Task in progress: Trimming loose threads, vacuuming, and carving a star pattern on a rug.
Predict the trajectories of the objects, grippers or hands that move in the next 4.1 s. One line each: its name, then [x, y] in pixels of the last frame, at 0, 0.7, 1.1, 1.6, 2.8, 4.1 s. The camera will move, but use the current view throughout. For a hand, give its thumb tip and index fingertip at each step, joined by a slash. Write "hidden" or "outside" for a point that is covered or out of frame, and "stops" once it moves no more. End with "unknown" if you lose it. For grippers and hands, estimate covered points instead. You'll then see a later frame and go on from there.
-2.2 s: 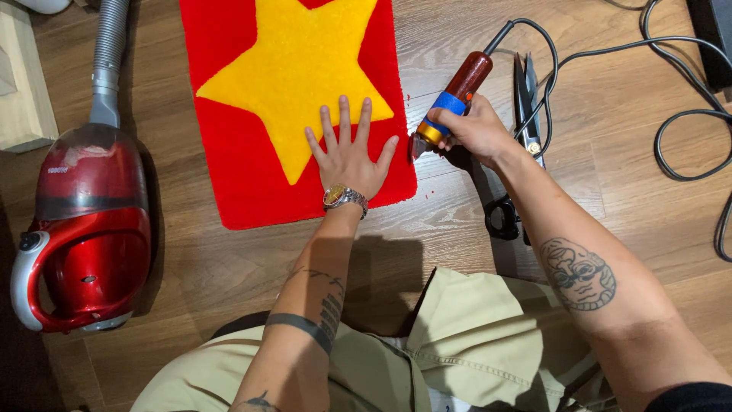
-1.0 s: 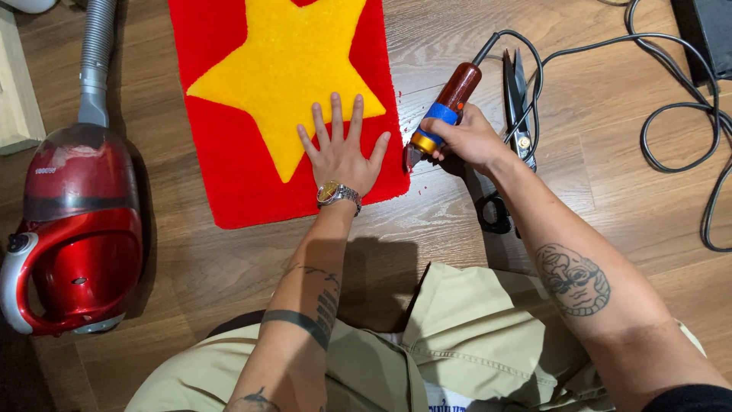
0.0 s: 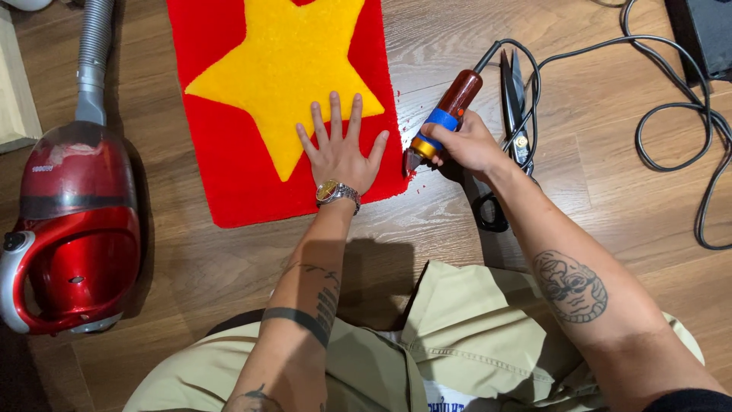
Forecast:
red electric trimmer with blue tape: [444, 119] [449, 111] [446, 122] [457, 128] [462, 125] [437, 85]
right hand: [423, 128]/[432, 125] [428, 117]/[438, 119] [425, 130]/[434, 130] [436, 132]/[444, 133] [444, 124]/[453, 126] [416, 91]/[430, 89]

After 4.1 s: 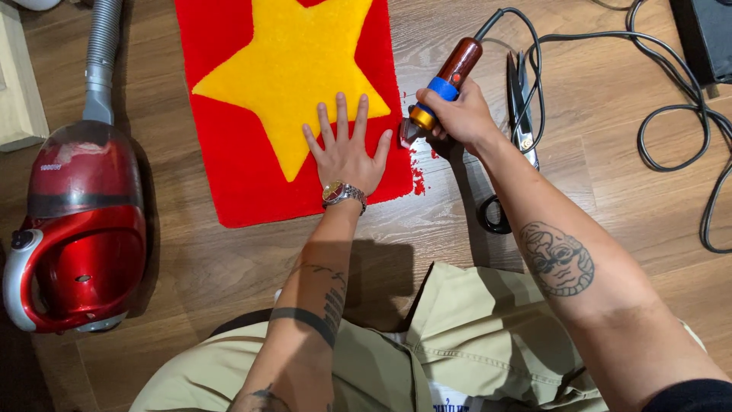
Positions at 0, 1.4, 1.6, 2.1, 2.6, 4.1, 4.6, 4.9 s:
red electric trimmer with blue tape: [443, 89] [441, 111] [440, 119] [444, 108] [446, 122] [455, 132] [453, 138] [474, 125]
right hand: [421, 94]/[435, 92] [419, 118]/[434, 112] [419, 125]/[434, 117] [420, 114]/[438, 109] [423, 128]/[442, 123] [430, 132]/[452, 131] [425, 138]/[451, 133] [449, 124]/[475, 121]

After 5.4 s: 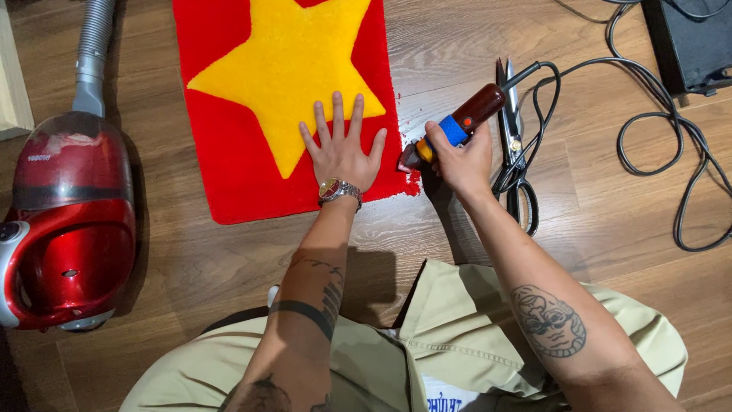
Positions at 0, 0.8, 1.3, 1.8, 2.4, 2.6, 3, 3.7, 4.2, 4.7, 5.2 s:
red electric trimmer with blue tape: [454, 128] [435, 114] [431, 126] [433, 124] [437, 133] [444, 125] [455, 131] [460, 149] stops
red handheld vacuum with grey hose: [70, 215] [70, 215] [70, 215] [70, 215] [70, 215] [70, 215] [70, 215] [94, 238] [30, 219] [120, 246] [188, 318]
right hand: [432, 120]/[456, 124] [411, 109]/[439, 105] [401, 122]/[434, 114] [402, 121]/[438, 115] [435, 110]/[443, 120] [455, 97]/[448, 114] [449, 102]/[458, 118] [497, 128]/[511, 141] [510, 218]/[543, 185] outside/[587, 68] outside

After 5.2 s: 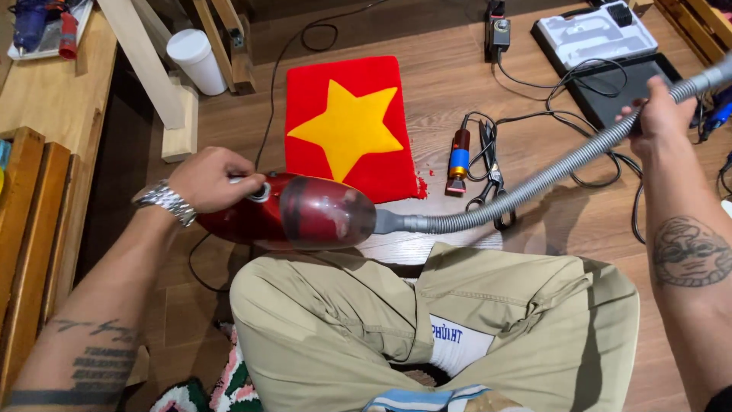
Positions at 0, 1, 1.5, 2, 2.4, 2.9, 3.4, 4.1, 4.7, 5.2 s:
red handheld vacuum with grey hose: [286, 212] [334, 213] [334, 212] [332, 217] [326, 227] [324, 220] stops
left hand: [259, 181]/[249, 191] [330, 191]/[308, 191] [329, 189]/[306, 194] [326, 199]/[301, 204] [318, 206]/[304, 204] [393, 164]/[393, 149] [390, 164]/[385, 147] [389, 156]/[387, 141] stops
right hand: [654, 79]/[652, 90] [446, 185]/[450, 184] [438, 170]/[441, 170] [448, 167]/[457, 176] [443, 164]/[449, 171] [439, 181]/[442, 182] [429, 131]/[433, 133] [440, 142]/[431, 135] [444, 154]/[431, 150] [439, 161]/[427, 157]

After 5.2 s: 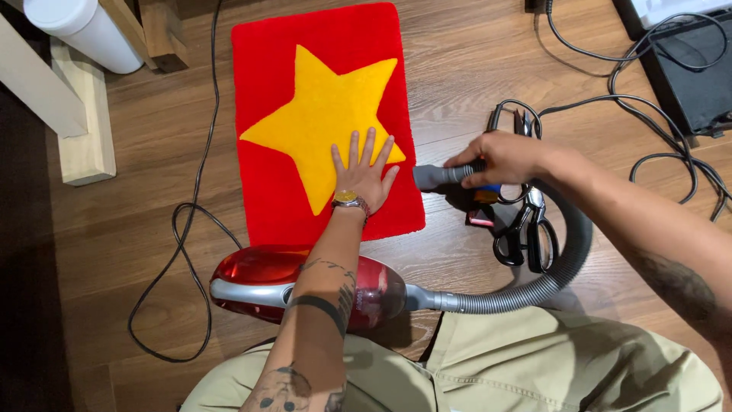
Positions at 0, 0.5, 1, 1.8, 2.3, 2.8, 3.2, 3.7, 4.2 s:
red rug with yellow star: [325, 124] [325, 124] [325, 124] [333, 120] [349, 107] [350, 107] [346, 105] [346, 105] [343, 112]
left hand: [394, 167]/[391, 139] [395, 167]/[391, 140] [403, 173]/[393, 140] [405, 219]/[395, 140] [376, 229]/[398, 145] [369, 229]/[399, 147] [367, 225]/[396, 146] [384, 220]/[398, 142] [404, 215]/[403, 134]
right hand: [469, 190]/[450, 177] [476, 195]/[452, 189] [465, 163]/[440, 153] [466, 162]/[437, 157] [493, 64]/[478, 45] [486, 81]/[462, 68] [511, 20]/outside [459, 134]/[446, 118] [465, 248]/[445, 235]

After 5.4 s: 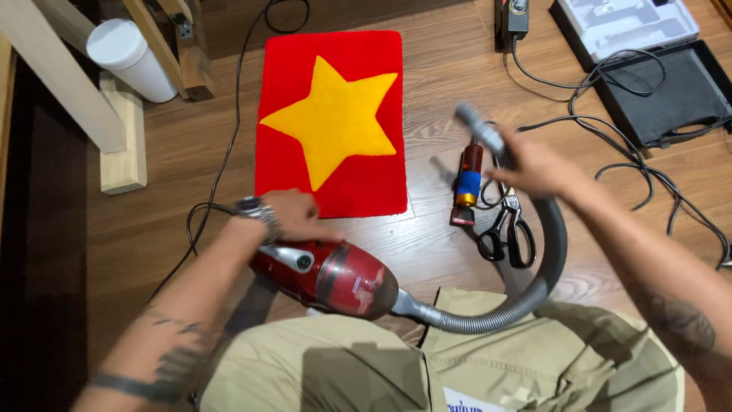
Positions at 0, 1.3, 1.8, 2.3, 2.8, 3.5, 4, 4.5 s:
red electric trimmer with blue tape: [468, 184] [468, 184] [459, 198] [449, 160] [434, 149] [441, 144] [432, 141] [428, 142]
red handheld vacuum with grey hose: [323, 274] [192, 270] [163, 261] stops
left hand: [341, 236]/[301, 238] [168, 267]/[158, 290] [308, 201]/[293, 179] [385, 194]/[379, 172] stops
right hand: [486, 175]/[494, 130] [479, 184]/[488, 176] [442, 202]/[469, 199] [460, 132]/[446, 156] [417, 137]/[427, 142] [418, 128]/[432, 135] [408, 131]/[423, 134] [405, 136]/[419, 138]

